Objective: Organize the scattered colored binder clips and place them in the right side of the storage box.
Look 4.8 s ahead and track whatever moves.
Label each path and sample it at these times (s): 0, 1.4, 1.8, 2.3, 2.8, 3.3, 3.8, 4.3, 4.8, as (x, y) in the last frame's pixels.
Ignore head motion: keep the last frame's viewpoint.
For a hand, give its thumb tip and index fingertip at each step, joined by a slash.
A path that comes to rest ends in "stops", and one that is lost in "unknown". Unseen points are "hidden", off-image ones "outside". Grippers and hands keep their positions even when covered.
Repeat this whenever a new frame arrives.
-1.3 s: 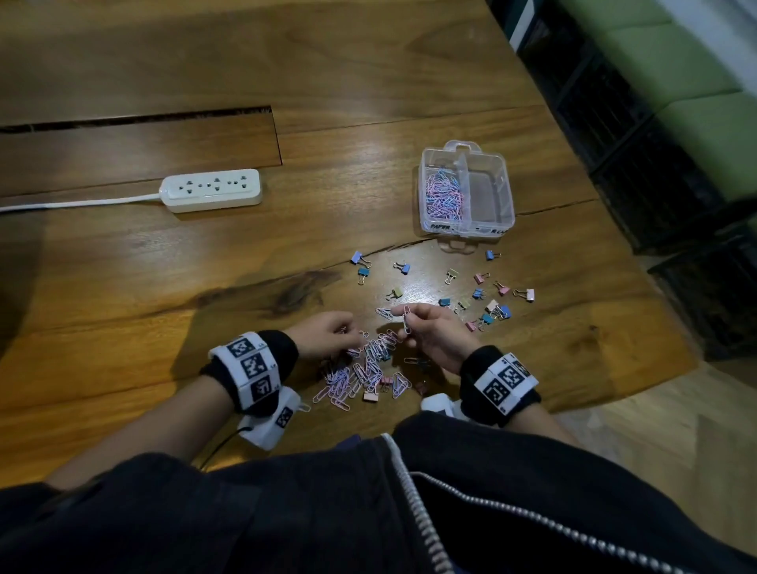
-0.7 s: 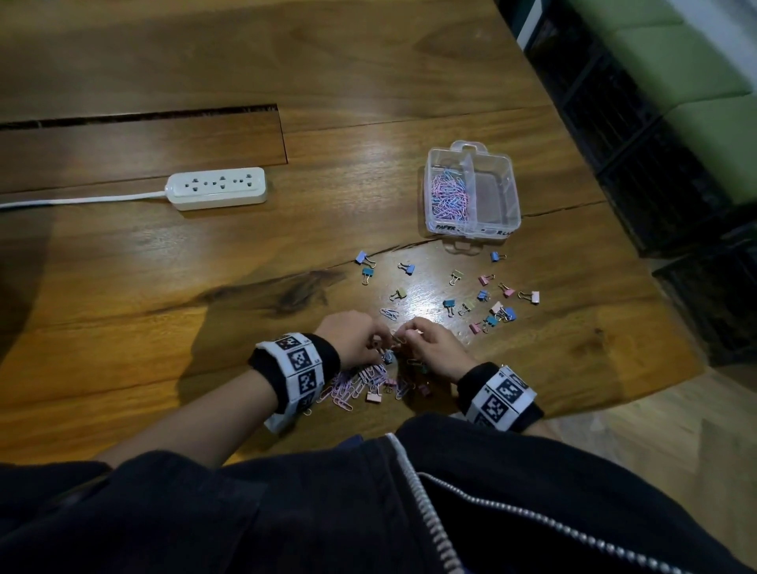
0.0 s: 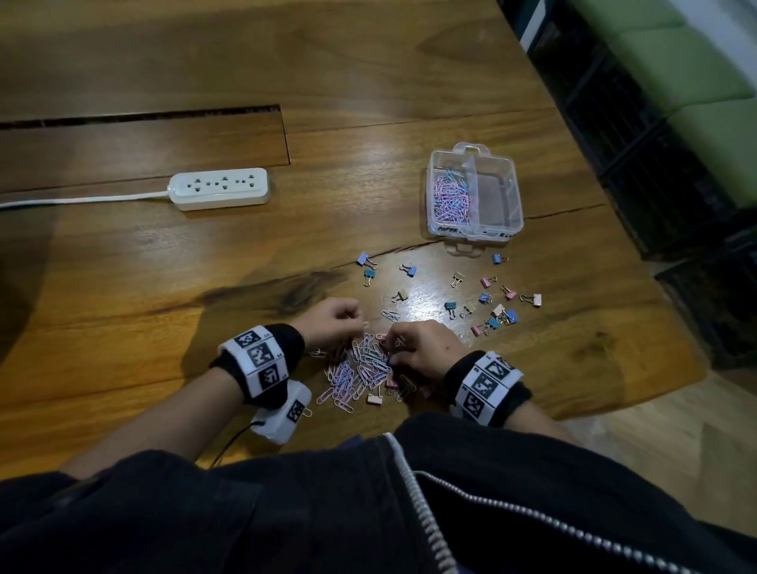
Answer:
bunch of pastel paper clips: hidden (320, 347) (323, 346) (312, 323) (322, 320) (332, 317) (352, 294) (373, 271) (460, 193)
small bunch of pastel paper clips: hidden (427, 318) (440, 324) (412, 337) (399, 324) (385, 312) (423, 258) (463, 202) hidden
left hand: (363, 327)/(357, 328) (325, 389)/(316, 349) (339, 342)/(327, 337) (320, 308)/(327, 310) (356, 332)/(331, 328) (341, 296)/(343, 303) (355, 321)/(347, 316) (383, 258)/(390, 259) (458, 130)/(472, 169)
right hand: (387, 353)/(387, 343) (418, 310)/(419, 305) (437, 288)/(433, 304) (414, 334)/(416, 332) (417, 302)/(404, 293) (379, 313)/(389, 305) (393, 320)/(395, 325) (466, 209)/(458, 198) (490, 180)/(479, 182)

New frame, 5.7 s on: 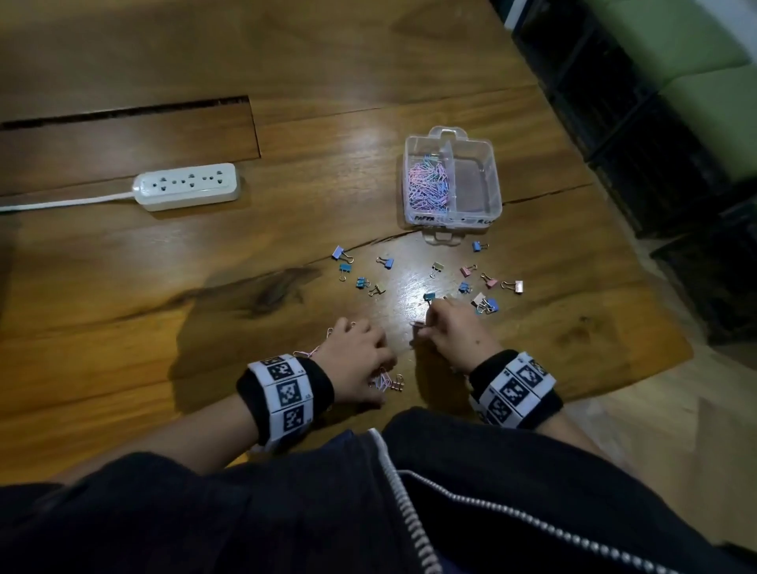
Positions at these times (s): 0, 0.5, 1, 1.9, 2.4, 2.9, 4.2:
large bunch of pastel paper clips: (378, 381) (357, 376) (335, 372) stops
left hand: (393, 392)/(399, 353) (394, 356)/(395, 351) (340, 305)/(347, 305) (400, 332)/(388, 338) (387, 324)/(381, 309) (390, 346)/(379, 340) (335, 351)/(325, 351)
right hand: (417, 331)/(425, 324) (429, 359)/(434, 340) (417, 320)/(420, 310) (427, 311)/(425, 315) (377, 368)/(385, 357) (404, 329)/(411, 333) (379, 330)/(375, 326)

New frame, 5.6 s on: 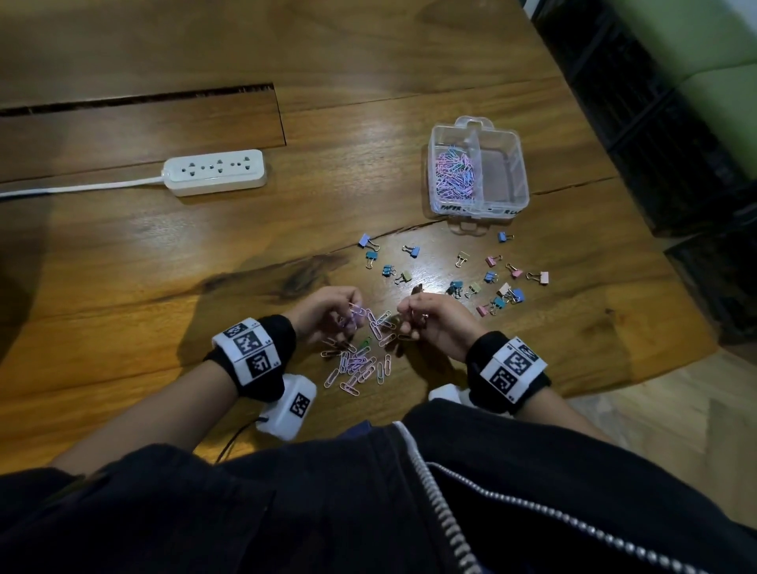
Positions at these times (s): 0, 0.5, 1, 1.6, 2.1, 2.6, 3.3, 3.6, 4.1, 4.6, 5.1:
large bunch of pastel paper clips: (357, 355) (357, 355) (363, 354) (337, 328) (369, 362) (366, 347) (343, 331) (332, 324) (312, 310) hidden hidden
left hand: (352, 316)/(355, 312) (357, 312)/(346, 328) (365, 356)/(351, 344) (348, 326)/(352, 314) (367, 399)/(359, 364) (369, 322)/(361, 335) (341, 382)/(331, 335) (348, 341)/(341, 338) (332, 304)/(330, 301) (308, 358)/(293, 340) (282, 394)/(272, 393)
right hand: (409, 303)/(401, 308) (400, 341)/(404, 333) (407, 311)/(410, 315) (379, 371)/(378, 365) (384, 351)/(389, 349) (407, 308)/(399, 318) (384, 336)/(385, 335) (387, 332)/(391, 336) (388, 323)/(386, 314) (377, 311)/(379, 328) (343, 368)/(340, 353)

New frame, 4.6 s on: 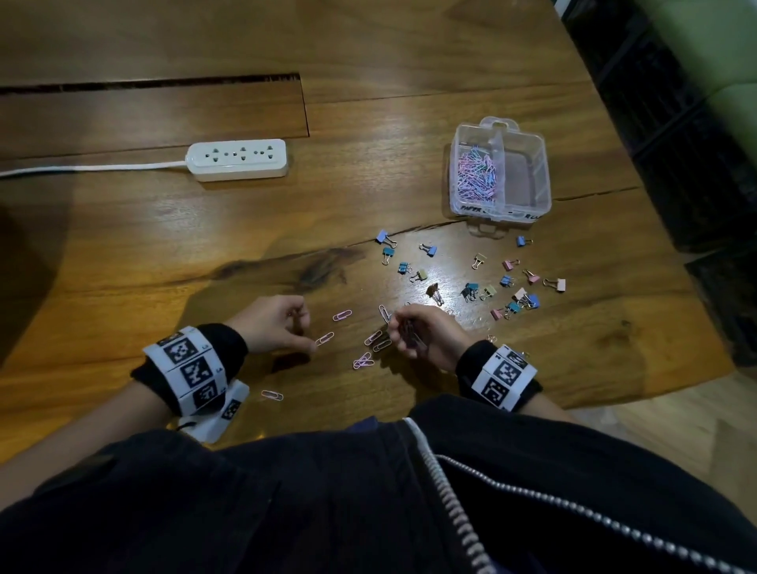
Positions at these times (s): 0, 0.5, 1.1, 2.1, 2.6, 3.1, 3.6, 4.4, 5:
small bunch of pink and blue paper clips: (380, 334) (380, 334) (380, 334) (380, 334) (380, 334) (380, 334) (380, 334) (444, 310) (424, 324)
left hand: (320, 349)/(308, 330) (293, 383)/(283, 381) (343, 332)/(326, 322) (338, 303)/(332, 305) (350, 314)/(335, 319) (452, 170)/(453, 168) (491, 148)/(499, 148) (412, 323)/(412, 311) (381, 294)/(390, 290)
right hand: (392, 308)/(393, 324) (354, 361)/(352, 346) (393, 315)/(395, 317) (378, 336)/(378, 327) (474, 227)/(475, 231) (495, 152)/(487, 147) (519, 164)/(500, 166) (408, 331)/(408, 295) (422, 315)/(413, 308)

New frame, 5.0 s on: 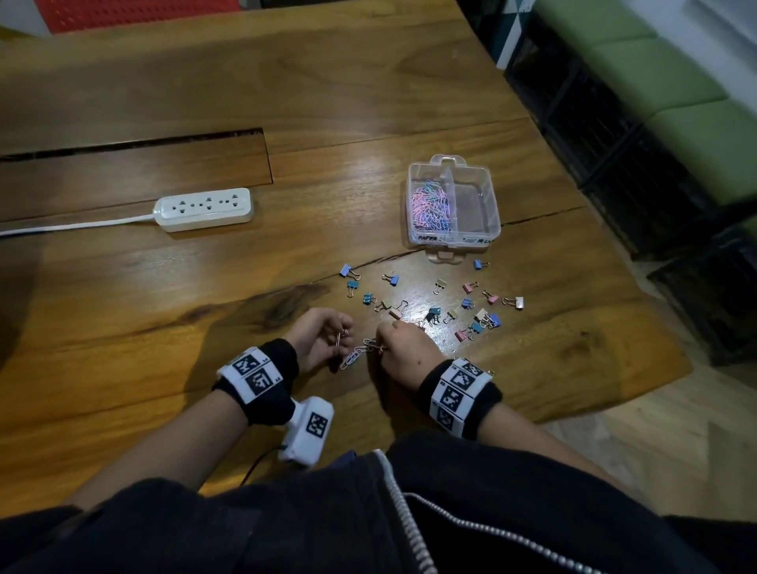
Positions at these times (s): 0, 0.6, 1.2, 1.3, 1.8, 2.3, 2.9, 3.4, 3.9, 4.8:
small bunch of pink and blue paper clips: (357, 352) (366, 345) (325, 345) (325, 343) (326, 333) (326, 322) (374, 256) (411, 206) hidden hidden
pink paper clip: hidden hidden hidden hidden hidden (333, 373) (333, 373) (333, 373) (334, 376) (439, 187)
left hand: (345, 326)/(351, 322) (358, 339)/(351, 336) (345, 320)/(340, 330) (361, 349)/(349, 347) (362, 362)/(358, 351) (336, 290)/(336, 303) (367, 283)/(357, 293) (407, 169)/(421, 192) (391, 226)/(396, 231) (358, 293)/(365, 274)
right hand: (387, 343)/(379, 337) (390, 342)/(384, 334) (400, 333)/(388, 324) (397, 317)/(388, 326) (372, 346)/(378, 338) (373, 352)/(370, 339) (382, 350)/(383, 355) (352, 350)/(363, 360) (337, 374)/(340, 369) (446, 186)/(433, 189)

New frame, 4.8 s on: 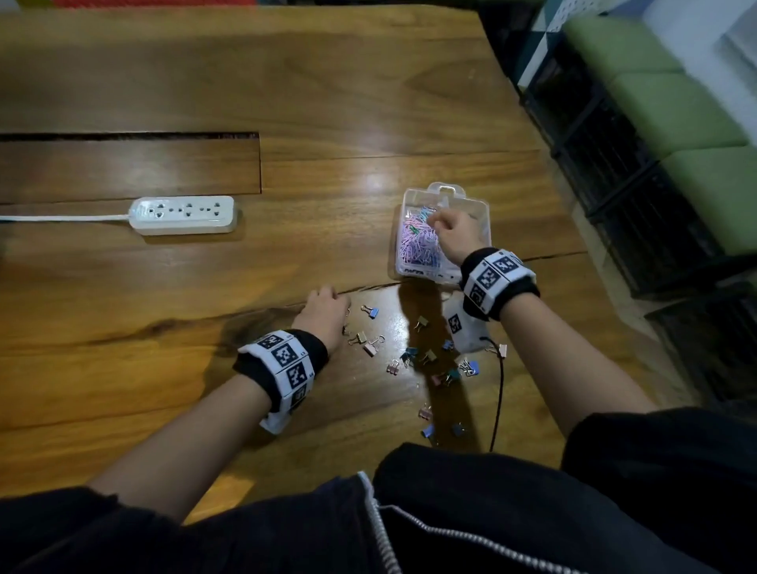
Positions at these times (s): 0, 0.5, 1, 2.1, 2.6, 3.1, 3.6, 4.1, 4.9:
bunch of colored binder clips: (435, 362) (435, 362) (441, 360) (458, 366) (468, 363) (470, 363) (479, 360) stops
blue binder clip: (371, 312) (371, 312) (403, 338) hidden hidden hidden hidden (460, 244) (460, 244)
left hand: (333, 321)/(344, 301) (364, 340)/(365, 301) (405, 365)/(401, 308) (418, 396)/(417, 322) (417, 353)/(428, 348) (415, 356)/(419, 356) (485, 258)/(485, 255) (438, 346)/(475, 332) (423, 323)/(427, 325)
right hand: (438, 220)/(425, 221) (479, 342)/(483, 318) (464, 319)/(460, 294) (442, 418)/(475, 342) (461, 370)/(463, 346) (458, 362)/(463, 355) (475, 365)/(472, 358) (470, 371)/(465, 367) (448, 371)/(439, 339)

